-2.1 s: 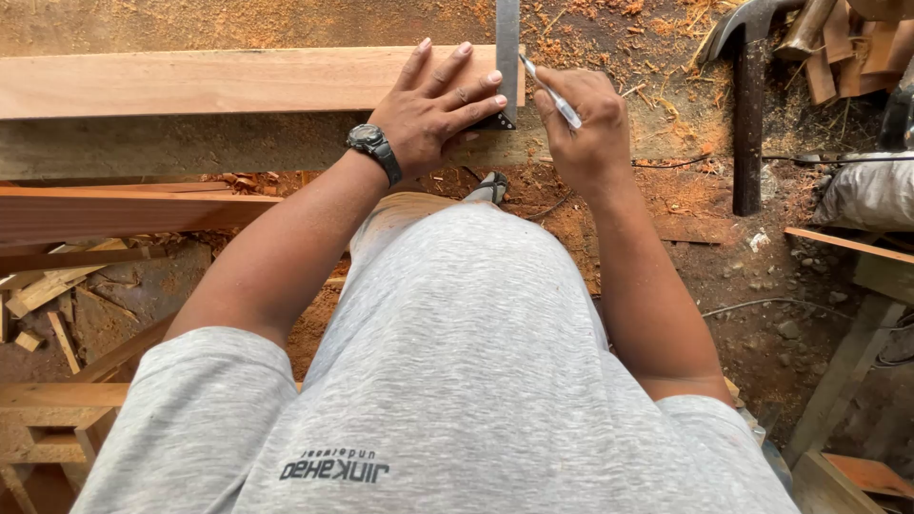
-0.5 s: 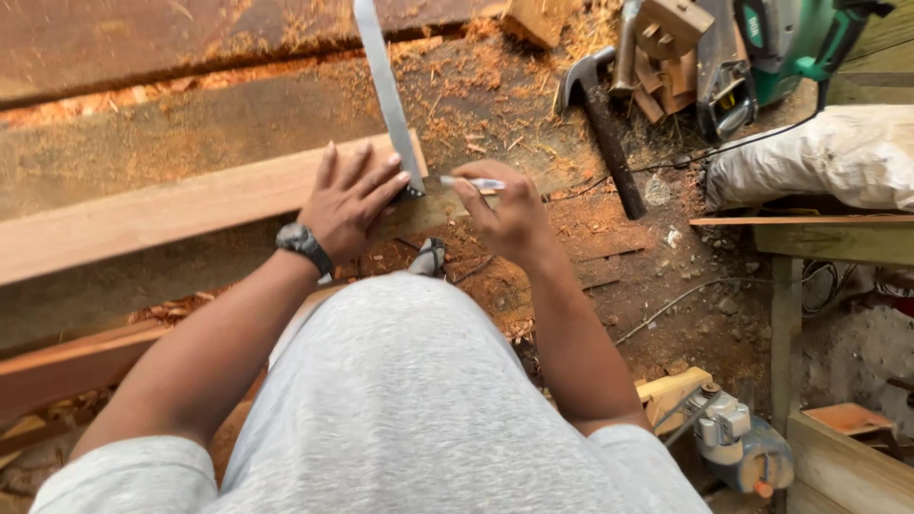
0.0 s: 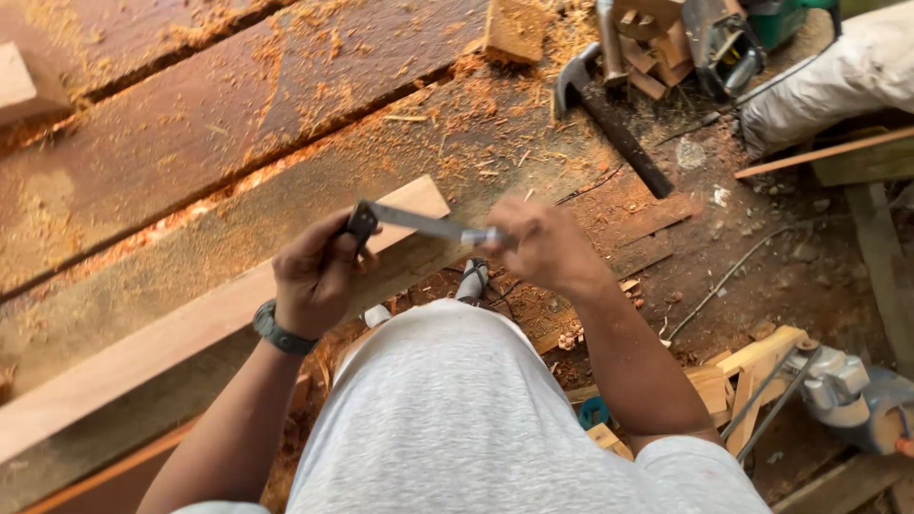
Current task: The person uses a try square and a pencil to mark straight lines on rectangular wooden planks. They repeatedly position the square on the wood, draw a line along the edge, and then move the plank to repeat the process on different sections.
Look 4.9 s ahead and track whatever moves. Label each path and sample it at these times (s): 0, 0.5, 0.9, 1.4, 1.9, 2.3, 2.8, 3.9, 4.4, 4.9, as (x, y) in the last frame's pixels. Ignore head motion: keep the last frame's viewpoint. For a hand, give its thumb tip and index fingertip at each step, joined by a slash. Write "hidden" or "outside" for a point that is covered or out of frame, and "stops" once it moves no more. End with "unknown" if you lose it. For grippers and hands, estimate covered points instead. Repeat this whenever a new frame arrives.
long light wooden plank: (200, 317) (237, 295) (249, 318) (260, 306) stops
steel try square with black handle: (417, 221) (550, 222) (573, 207) (442, 238) (454, 242) (459, 243) (459, 243) (444, 216) stops
white and silver marking pen: (483, 236) (597, 258) (605, 244) (483, 261) (520, 256) (555, 248) (557, 251) (476, 209) (469, 203) (463, 202)
left hand: (350, 236)/(360, 208) (242, 330)/(231, 266) (245, 342)/(249, 288) (433, 282)/(407, 186) (425, 259)/(421, 199) (422, 261)/(424, 198) (421, 263)/(424, 200) (419, 244)/(421, 199) stops
right hand: (487, 250)/(484, 236) (565, 258)/(557, 279) (575, 239)/(570, 255) (462, 265)/(461, 275) (507, 255)/(510, 274) (542, 240)/(534, 261) (547, 238)/(533, 244) (473, 213)/(467, 201) (467, 208)/(460, 194) (461, 208)/(454, 194)

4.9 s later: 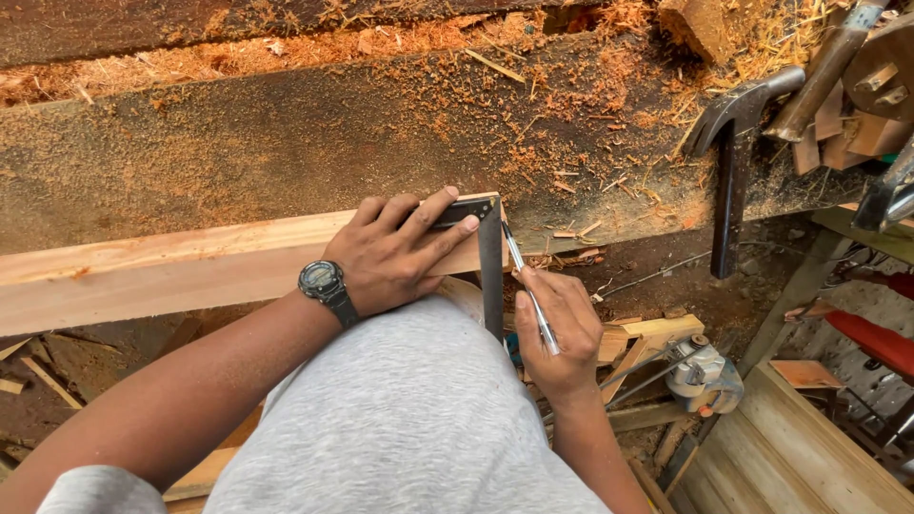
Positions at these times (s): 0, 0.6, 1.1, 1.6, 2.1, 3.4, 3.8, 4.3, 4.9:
steel try square with black handle: (491, 254) (490, 255) (491, 259) (489, 260) (489, 260) (492, 275) (491, 278) (511, 270) (663, 335)
white and silver marking pen: (530, 287) (531, 288) (534, 292) (529, 291) (533, 289) (530, 295) (535, 336) (628, 389) (678, 346)
left hand: (446, 269)/(472, 222) (445, 270)/(473, 222) (444, 271)/(471, 222) (443, 271)/(470, 223) (441, 273)/(470, 222) (442, 282)/(469, 223) (441, 281)/(471, 222) (459, 223)/(459, 184) (261, 276)/(241, 271)
right hand: (523, 293)/(522, 266) (527, 293)/(525, 267) (529, 296)/(527, 268) (522, 294)/(520, 266) (530, 293)/(526, 261) (515, 303)/(519, 268) (523, 343)/(518, 315) (602, 387)/(581, 387) (614, 310)/(622, 308)

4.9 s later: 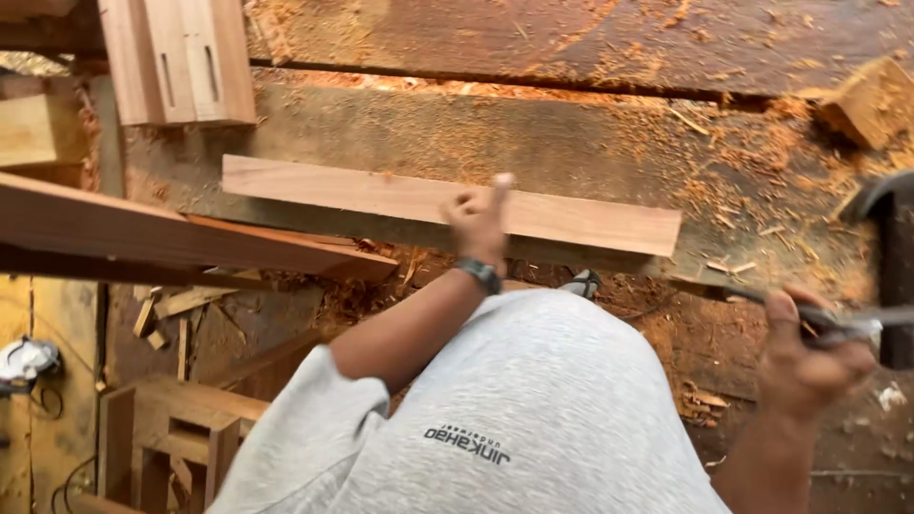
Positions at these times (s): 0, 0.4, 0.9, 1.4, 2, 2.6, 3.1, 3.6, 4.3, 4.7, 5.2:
long light wooden plank: (446, 203) (451, 201) (343, 184) (289, 117) (478, 191) (461, 188) (481, 178) (473, 201) (508, 203) stops
steel try square with black handle: (835, 320) (817, 316) (909, 354) outside (898, 350) (875, 304) (850, 322) (713, 219) (667, 172) stops
white and silver marking pen: (854, 331) (830, 331) outside outside (847, 440) (847, 405) (824, 395) (721, 319) (659, 262) stops
left hand: (510, 180)/(480, 193) (440, 166)/(394, 233) (337, 190)/(346, 170) (292, 90)/(291, 66) (462, 226)/(491, 185) (462, 199)/(480, 176) (445, 180)/(458, 169) (450, 230)/(461, 183) (608, 267)/(659, 246) stops
right hand: (782, 289)/(790, 294) (767, 295)/(775, 300) (863, 322)/(864, 335) (849, 347)/(858, 340) (799, 386)/(824, 382) (811, 365)/(809, 354) (789, 358)/(782, 350) (681, 295)/(679, 298) (627, 248)/(626, 247) stops

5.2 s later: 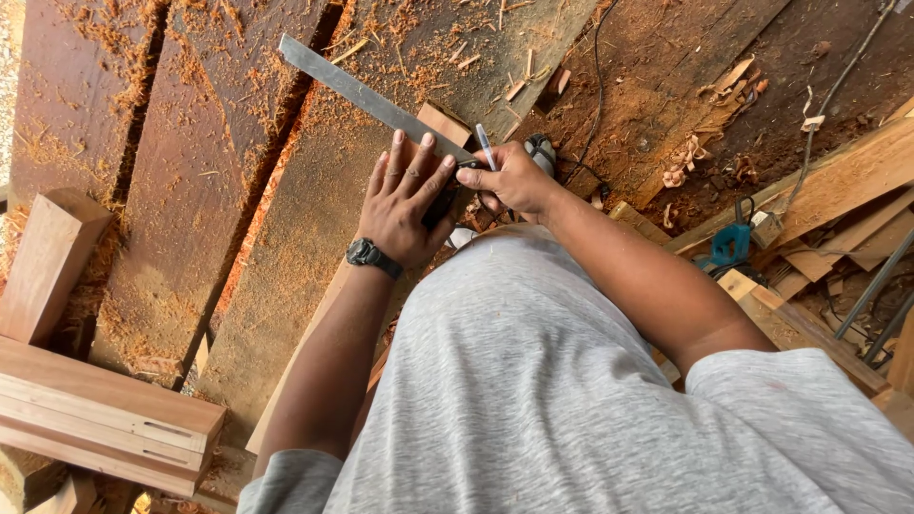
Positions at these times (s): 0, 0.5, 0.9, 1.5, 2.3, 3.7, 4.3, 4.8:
long light wooden plank: (344, 280) (344, 280) (344, 280) (344, 280) (344, 280) (317, 299) (335, 302) (335, 302)
steel try square with black handle: (387, 111) (387, 114) (389, 114) (387, 113) (396, 129) (569, 44) (448, 164) (463, 159)
white and silver marking pen: (487, 148) (525, 90) (487, 114) (466, 137) (540, 109) (631, 70) (500, 158) (508, 164)
left hand: (460, 212)/(456, 159) (457, 215)/(453, 163) (457, 215)/(453, 163) (454, 221)/(457, 163) (445, 216)/(435, 188) (355, 312)/(301, 278) (452, 222)/(372, 134) (443, 189)/(397, 137)
right hand: (457, 174)/(457, 178) (510, 87)/(504, 101) (470, 121)/(460, 110) (449, 140)/(438, 128) (516, 118)/(519, 137) (589, 82)/(585, 103) (477, 174)/(481, 189) (480, 168)/(493, 188)

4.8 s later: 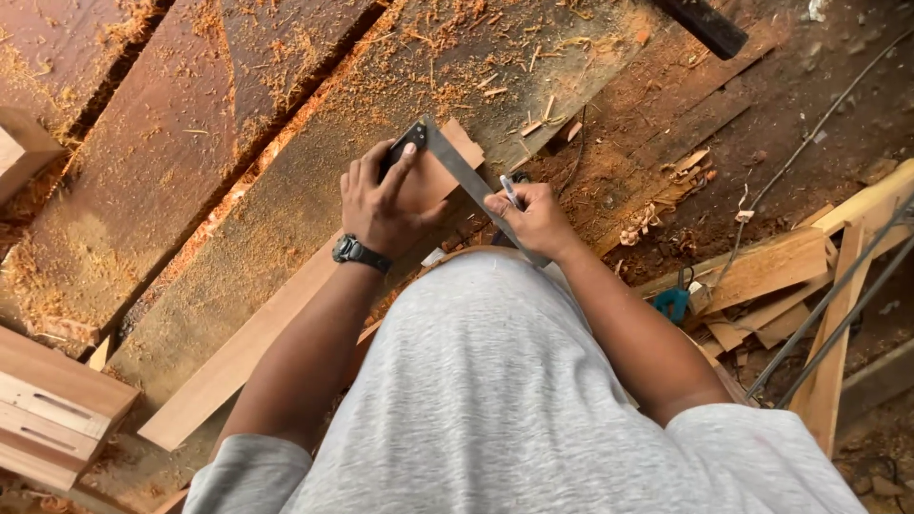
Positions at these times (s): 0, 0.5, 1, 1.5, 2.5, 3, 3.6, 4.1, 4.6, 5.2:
steel try square with black handle: (471, 180) (470, 181) (470, 180) (459, 176) (426, 150) (422, 148) (426, 150) (428, 153) (440, 164) (460, 177)
white and silver marking pen: (511, 194) (509, 195) (511, 196) (574, 155) (482, 156) (484, 153) (484, 154) (481, 155) (479, 144) (500, 157)
left hand: (445, 204)/(415, 144) (444, 205)/(415, 147) (443, 206)/(417, 146) (443, 202)/(414, 146) (422, 180)/(407, 144) (420, 177)/(403, 141) (422, 178)/(404, 140) (422, 180)/(406, 143) (431, 187)/(406, 145) (440, 197)/(407, 144)
right hand: (485, 192)/(492, 213) (484, 197)/(490, 216) (484, 197)/(488, 214) (533, 141)/(535, 154) (453, 154)/(445, 132) (456, 148)/(445, 128) (456, 151)/(445, 130) (453, 149)/(442, 132) (447, 140)/(438, 125) (479, 157)/(467, 137)

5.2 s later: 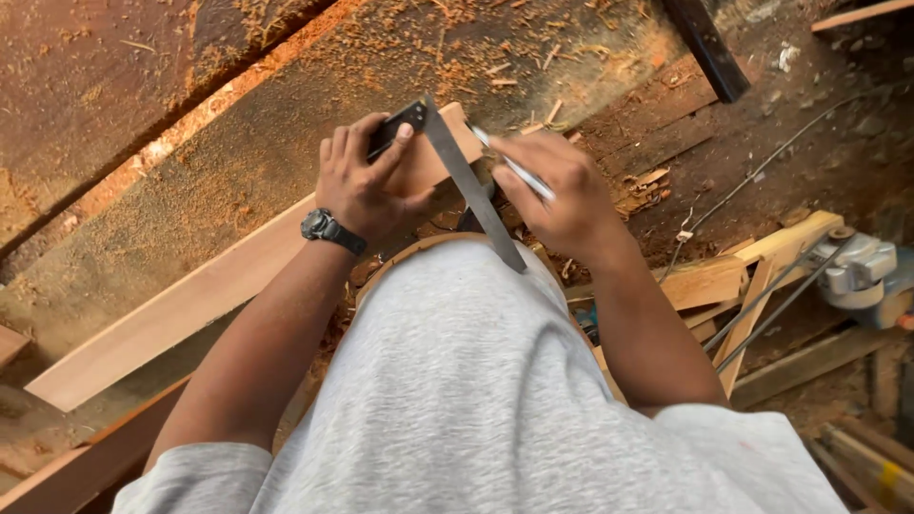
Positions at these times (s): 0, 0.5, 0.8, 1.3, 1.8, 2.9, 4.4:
long light wooden plank: (250, 268) (250, 268) (250, 268) (250, 268) (250, 268) (200, 277) (138, 333)
steel try square with black handle: (463, 174) (467, 183) (459, 182) (486, 80) (560, 25) stops
white and silver marking pen: (513, 166) (511, 197) (527, 186) (564, 117) (627, 43) (584, 16) (584, 16)
left hand: (436, 190)/(413, 127) (431, 196)/(413, 134) (425, 189)/(394, 137) (408, 235)/(372, 199) (333, 272)/(289, 260) (265, 269)/(236, 209) (149, 297)/(113, 288)
right hand: (500, 167)/(487, 140) (500, 204)/(486, 183) (510, 194)/(515, 203) (530, 125)/(542, 149) (617, 61)/(616, 37) (534, 218)/(536, 215) (177, 362)/(125, 245)

